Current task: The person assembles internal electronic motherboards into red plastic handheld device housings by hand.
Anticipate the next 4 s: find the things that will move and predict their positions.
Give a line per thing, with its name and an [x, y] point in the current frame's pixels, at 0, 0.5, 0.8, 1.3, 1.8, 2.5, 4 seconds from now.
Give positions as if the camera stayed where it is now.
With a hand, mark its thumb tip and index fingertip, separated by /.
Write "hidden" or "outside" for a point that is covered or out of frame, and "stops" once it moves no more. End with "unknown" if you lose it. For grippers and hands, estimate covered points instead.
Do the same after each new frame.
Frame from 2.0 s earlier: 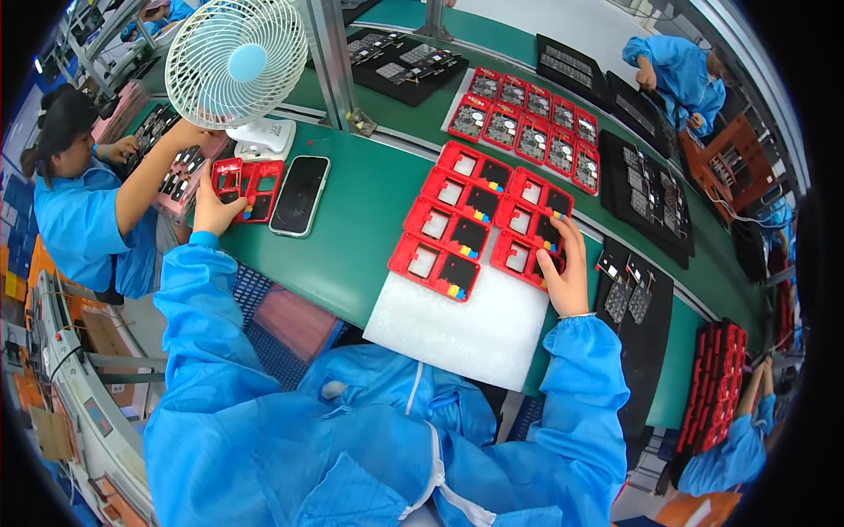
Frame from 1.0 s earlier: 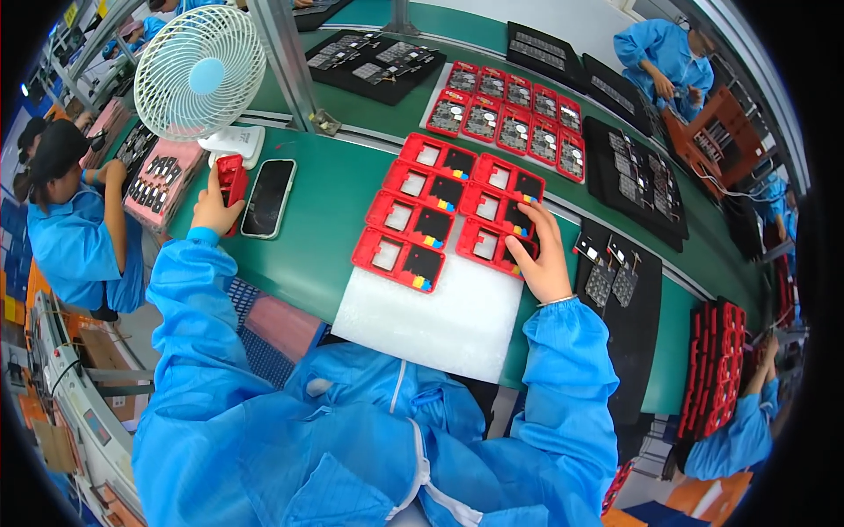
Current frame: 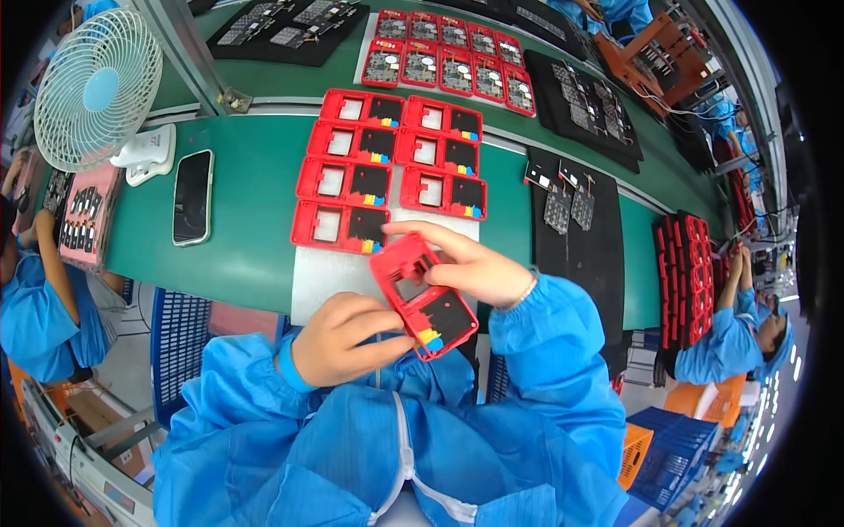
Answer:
red plastic housing: [425, 303] [331, 296] [315, 285] [315, 285] [342, 279] [329, 275] [329, 275]
red plastic housing: [423, 295] [331, 287] [359, 274] [434, 239] stops
red plastic housing: hidden hidden [342, 291] [452, 296] [459, 279] [456, 289] [456, 289]
circuit board with screen: [580, 202] [580, 202] [580, 202] [580, 202] [580, 202] [596, 226] [440, 257]
left hand: [392, 355]/[412, 337] [342, 342]/[362, 329] [376, 336]/[399, 323] [451, 332]/[462, 322] [322, 319]/[349, 307] [342, 337]/[354, 322] [489, 379]/[510, 361]
right hand: [429, 278]/[390, 229] [325, 280]/[296, 242] [403, 271]/[371, 232] [454, 250]/[440, 226] [453, 324]/[442, 298] [596, 238]/[601, 222] [430, 275]/[448, 240]

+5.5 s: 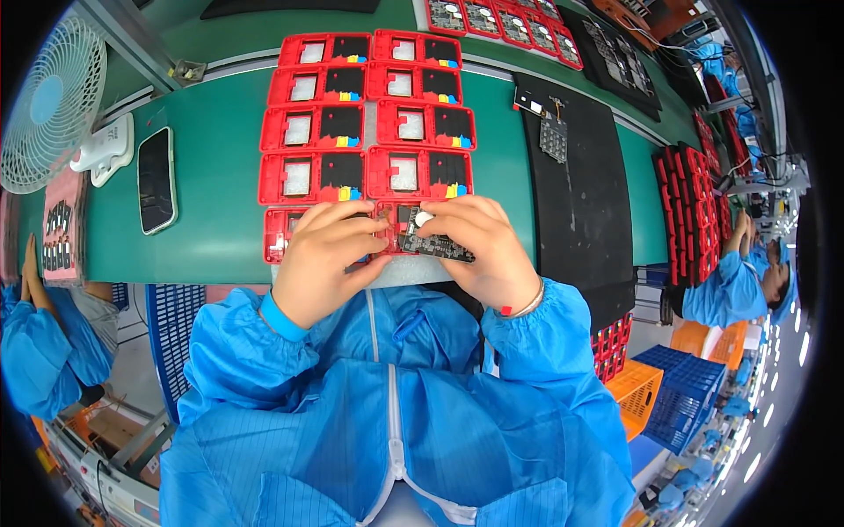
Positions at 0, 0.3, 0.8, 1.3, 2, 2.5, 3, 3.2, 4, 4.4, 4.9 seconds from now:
red plastic housing: [415, 231] [413, 231] [419, 228] [426, 228] [420, 172] [461, 195] [448, 197] [445, 200] [441, 196] [433, 252] [432, 246]
circuit board with screen: [433, 233] [434, 236] [430, 229] [435, 227] [432, 182] hidden hidden hidden hidden [444, 250] [447, 242]
clear film with red tab: [501, 300] [501, 303] [508, 297] [511, 298] [487, 287] [454, 304] [450, 196] [445, 192] [441, 184] hidden hidden
left hand: [381, 260]/[380, 245] [381, 260]/[380, 245] [381, 259]/[380, 244] [378, 266]/[393, 249] [470, 272]/[469, 258] [442, 262]/[440, 249] [423, 199]/[417, 191] [425, 196]/[417, 189] [427, 184]/[414, 179] [335, 188]/[328, 189] [402, 294]/[412, 281]
right hand: [441, 253]/[427, 231] [440, 255]/[428, 230] [435, 260]/[427, 230] [447, 269]/[436, 234] [429, 223]/[440, 174] [509, 210]/[450, 191] [495, 210]/[440, 191] [495, 214]/[438, 191] [486, 210]/[438, 186] [452, 289]/[447, 254] [548, 131]/[571, 124]

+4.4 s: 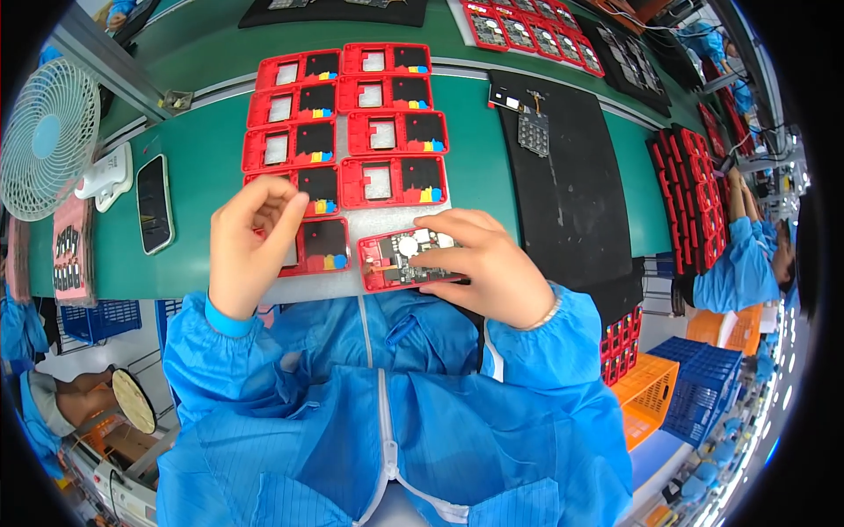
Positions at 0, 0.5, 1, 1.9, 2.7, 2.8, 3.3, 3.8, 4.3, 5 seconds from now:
circuit board with screen: [531, 125] [532, 125] [537, 138] [333, 207] [305, 252] [304, 252] [305, 252] [304, 251] [312, 245] [306, 233]
clear film with red tab: hidden hidden hidden [412, 267] [368, 302] [366, 302] [364, 308] [368, 302] [386, 299] [377, 301]
left hand: [307, 203]/[301, 205] [384, 301]/[391, 287] [375, 279]/[381, 264] [412, 323]/[411, 290] [281, 286]/[251, 222] [282, 286]/[252, 223] [280, 284]/[251, 224] [279, 284]/[252, 226] [281, 284]/[255, 226] [278, 283]/[248, 243]
right hand: [431, 294]/[421, 259] [529, 127]/[553, 117] [525, 144]/[543, 125] [352, 246]/[342, 191] [322, 275]/[289, 255] [323, 273]/[290, 253] [324, 272]/[288, 251] [320, 273]/[287, 248] [330, 279]/[309, 247] [314, 270]/[299, 226]

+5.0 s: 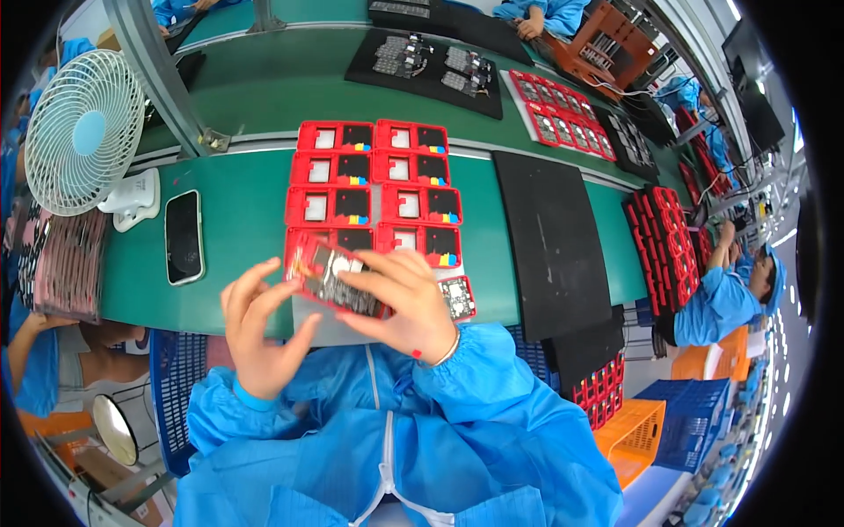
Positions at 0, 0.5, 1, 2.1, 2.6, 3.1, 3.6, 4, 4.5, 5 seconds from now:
red plastic housing: [340, 279] [354, 228] [397, 241] [333, 306] [330, 298] stops
circuit board with screen: [347, 281] [360, 231] hidden [336, 305] [348, 297] stops
black foam tray: [554, 240] [554, 240] [554, 240] [554, 240] [544, 246] [587, 375] [602, 370] [615, 324] stops
black foam tray: [426, 69] [426, 69] [426, 69] [426, 69] [426, 69] [426, 69] [426, 69] [426, 69] [426, 69] [524, 64]
clear film with red tab: [409, 343] [414, 313] [369, 250] hidden hidden hidden hidden hidden hidden hidden
left hand: [321, 322]/[304, 283] [408, 303]/[395, 259] [356, 257]/[351, 240] [222, 254]/[219, 238] [254, 260]/[253, 245] [308, 334]/[308, 308] [305, 315]/[307, 289] [245, 282]/[238, 259] [254, 283]/[248, 263] [257, 291]/[248, 273]
right hand: [351, 314]/[346, 273] [370, 272]/[375, 230] [403, 268]/[392, 239] [347, 343]/[333, 311] [591, 311]/[620, 308] [594, 429]/[594, 421] [583, 433]/[586, 425] [614, 368]/[617, 375] [504, 112]/[482, 115] [492, 89]/[489, 98]

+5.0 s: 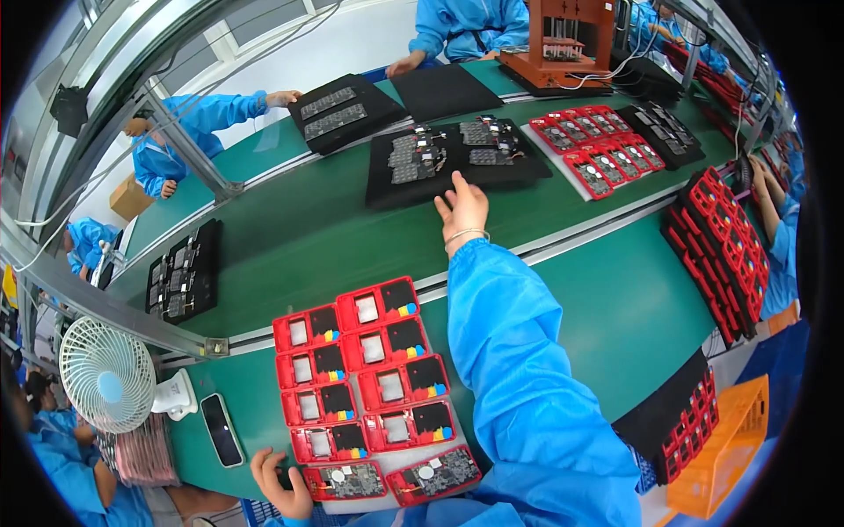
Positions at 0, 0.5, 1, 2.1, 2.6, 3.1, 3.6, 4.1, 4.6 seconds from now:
circuit board with screen: [413, 171] [518, 244] [640, 385] [593, 433] [412, 523] [418, 492] [400, 437] [396, 439] [413, 429]
circuit board with screen: [411, 157] [486, 228] [609, 380] hidden [598, 416] stops
black foam tray: [454, 158] [515, 215] [602, 341] [580, 371] stops
clear film with red tab: hidden hidden hidden [604, 373] [410, 482] [465, 494] [441, 442] [436, 446] [475, 436]
left hand: [292, 469]/[280, 457] [290, 469]/[280, 454] [286, 464]/[275, 447] [304, 501]/[296, 489] [396, 496]/[388, 496] [421, 526]/[418, 513] [382, 444]/[381, 437] stops
right hand: [456, 174]/[459, 185] [577, 230]/[577, 223] [666, 330]/[655, 313] [618, 387]/[621, 351] [424, 486]/[416, 427] [413, 477]/[407, 447] [419, 434]/[395, 419] [412, 436]/[383, 415] [442, 439]/[428, 416]

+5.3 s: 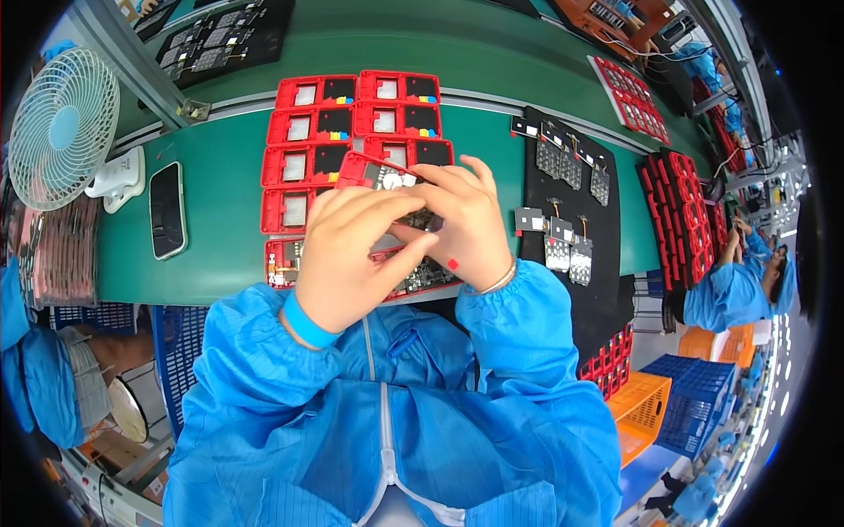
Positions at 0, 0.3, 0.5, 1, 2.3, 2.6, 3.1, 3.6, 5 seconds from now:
red plastic housing: [389, 184] [401, 180] [433, 210] [416, 219] [411, 208] stops
circuit board with screen: [398, 184] [415, 189] hidden hidden [420, 207] stops
circuit board with screen: [580, 258] [580, 258] [580, 258] [580, 258] [580, 258] [587, 259] [568, 245] [444, 269] [295, 218]
clear film with red tab: [440, 252] [420, 237] [419, 211] [407, 206] hidden hidden hidden hidden hidden
clear film with red tab: hidden hidden hidden hidden hidden hidden hidden [426, 233] [355, 254]
left hand: [413, 235]/[414, 208] [401, 226]/[400, 210] [392, 208]/[386, 188] [390, 209]/[383, 193] [400, 308]/[410, 286] [394, 296]/[406, 288] [395, 298]/[404, 287] [431, 270]/[433, 244] [273, 220]/[272, 203]
right hand: [397, 227]/[404, 194] [419, 218]/[422, 193] [460, 217]/[429, 203] [443, 228]/[414, 219] [559, 240]/[577, 224] [580, 256]/[595, 255] [563, 248]/[585, 237] [446, 243]/[444, 181] [316, 232]/[295, 201]

